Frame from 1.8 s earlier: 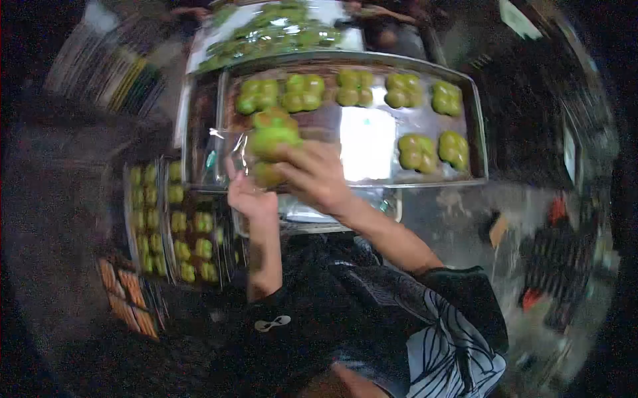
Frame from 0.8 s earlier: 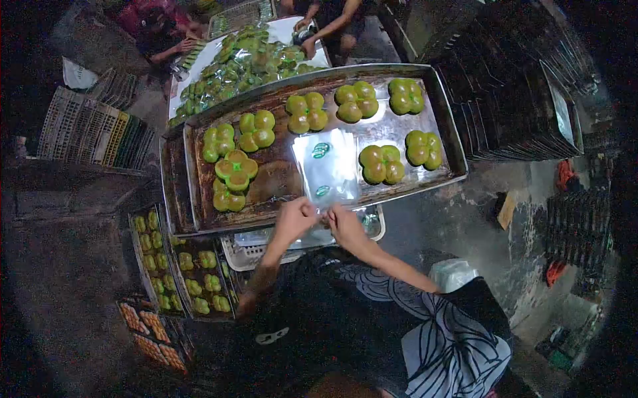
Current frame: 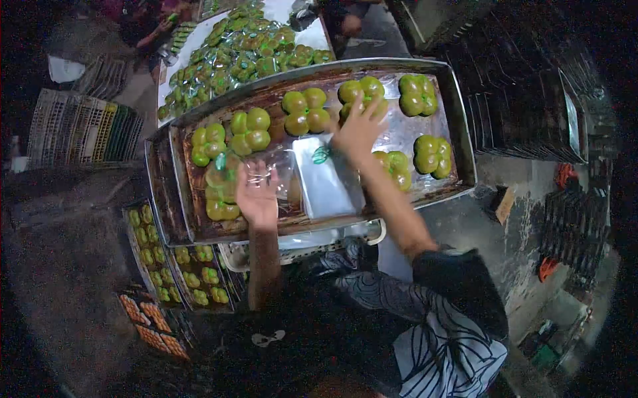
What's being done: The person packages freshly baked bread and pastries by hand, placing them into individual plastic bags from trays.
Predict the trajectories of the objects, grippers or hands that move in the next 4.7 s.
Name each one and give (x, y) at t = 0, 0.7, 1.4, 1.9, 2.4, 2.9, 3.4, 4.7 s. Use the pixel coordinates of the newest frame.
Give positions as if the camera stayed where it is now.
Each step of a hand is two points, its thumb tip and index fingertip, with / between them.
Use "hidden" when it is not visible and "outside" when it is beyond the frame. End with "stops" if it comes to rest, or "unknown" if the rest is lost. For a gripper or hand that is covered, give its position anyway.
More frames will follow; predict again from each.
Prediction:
green four-lobed bun: (362, 97) (248, 175) hidden hidden hidden hidden hidden hidden
green four-lobed bun: (392, 170) (392, 170) (392, 170) (392, 170) (300, 204) (285, 142) hidden hidden
green four-lobed bun: (418, 96) (418, 96) (418, 96) (418, 96) (418, 96) (418, 96) (418, 96) (261, 184)
clear plastic bag with green logo: (325, 176) (325, 176) (314, 220) (298, 187) (263, 194) (285, 143) hidden hidden
clear plastic bag with green logo: hidden hidden (334, 181) (334, 181) (334, 181) (334, 181) (329, 182) (268, 182)
left hand: (243, 172)/(246, 162) (241, 213)/(254, 183) (326, 243)/(322, 239) (309, 198)/(305, 181) (263, 222)/(258, 186) (326, 220)/(313, 196) (334, 217)/(332, 214) (287, 216)/(291, 197)
right hand: (340, 115)/(367, 92) (260, 226)/(260, 197) (334, 240)/(340, 232) (364, 217)/(363, 181) (317, 230)/(311, 207) (303, 135)/(300, 126) (331, 213)/(337, 198) (295, 206)/(293, 185)

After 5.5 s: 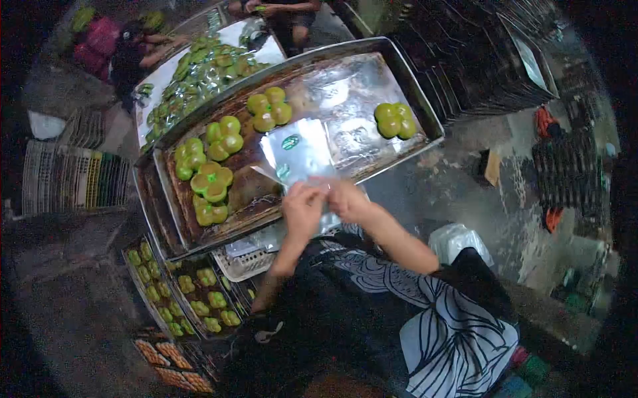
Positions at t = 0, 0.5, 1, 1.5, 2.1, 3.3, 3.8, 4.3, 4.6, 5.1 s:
green four-lobed bun: (395, 120) (392, 116) (227, 171) (199, 60) hidden hidden hidden hidden hidden hidden
green four-lobed bun: (269, 108) (269, 108) (269, 108) (269, 108) (269, 108) (245, 86) hidden hidden hidden hidden
green four-lobed bun: (211, 182) (211, 182) (211, 182) (211, 182) (211, 182) (211, 182) (211, 182) (203, 179) (238, 185) (197, 226)
clear plastic bag with green logo: (289, 180) (240, 174) (216, 171) (195, 70) hidden hidden hidden hidden hidden hidden
clear plastic bag with green logo: (301, 154) (301, 154) (301, 154) (301, 154) (242, 163) (243, 98) hidden hidden hidden hidden
clear plastic bag with green logo: hidden hidden hidden hidden (286, 162) (286, 162) (263, 181) (165, 266) (154, 264) (160, 236)
left hand: (323, 193)/(320, 185) (240, 179)/(240, 168) (229, 187)/(237, 167) (302, 212)/(295, 208) (240, 192)/(244, 181) (313, 203)/(302, 186) (294, 207)/(296, 201) (162, 275)/(164, 263) (152, 271)/(153, 256) (175, 236)/(174, 214)
right hand: (327, 184)/(314, 180) (384, 126)/(404, 108) (246, 195)/(240, 175) (223, 136)/(221, 112) (269, 160)/(245, 166) (230, 114)/(232, 94) (297, 187)/(290, 189) (205, 197)/(202, 171) (248, 204)/(229, 180) (207, 249)/(195, 235)

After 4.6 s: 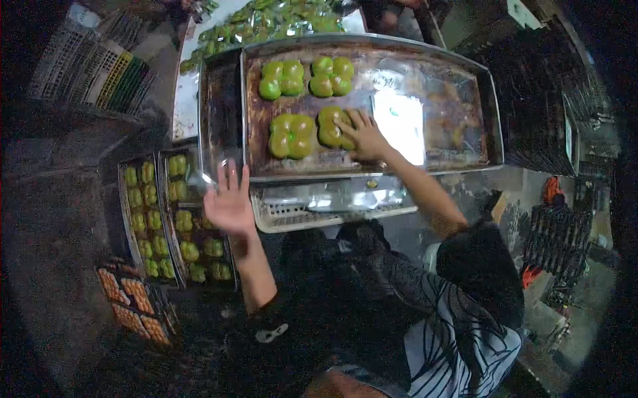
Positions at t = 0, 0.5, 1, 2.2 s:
green four-lobed bun: (337, 128) (340, 149) (389, 116) hidden
clear plastic bag with green logo: (219, 179) (304, 137) (395, 116) hidden
clear plastic bag with green logo: (401, 127) (401, 127) (401, 127) (275, 141)
left hand: (205, 188)/(205, 170) (302, 147)/(300, 122) (387, 143)/(391, 142) (266, 161)/(264, 142)
right hand: (347, 151)/(340, 119) (347, 179)/(350, 156) (394, 132)/(396, 113) (310, 146)/(285, 142)

